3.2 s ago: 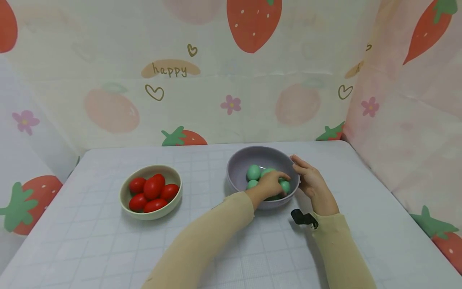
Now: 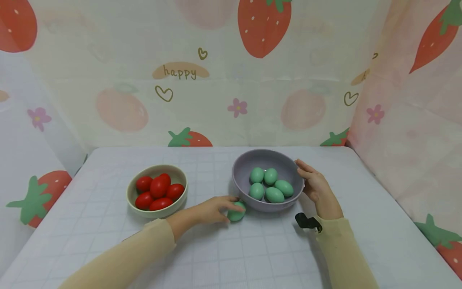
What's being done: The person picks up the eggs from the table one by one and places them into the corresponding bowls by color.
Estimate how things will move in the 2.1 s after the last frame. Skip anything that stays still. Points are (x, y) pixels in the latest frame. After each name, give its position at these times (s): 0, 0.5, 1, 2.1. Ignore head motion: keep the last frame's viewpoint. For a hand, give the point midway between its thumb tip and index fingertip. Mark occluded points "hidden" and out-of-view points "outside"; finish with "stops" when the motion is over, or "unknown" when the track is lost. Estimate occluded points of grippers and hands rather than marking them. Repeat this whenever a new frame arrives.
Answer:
mint green egg: (236, 211) (236, 211) (233, 210) (247, 196)
left hand: (234, 212) (236, 211) (233, 210) (245, 197)

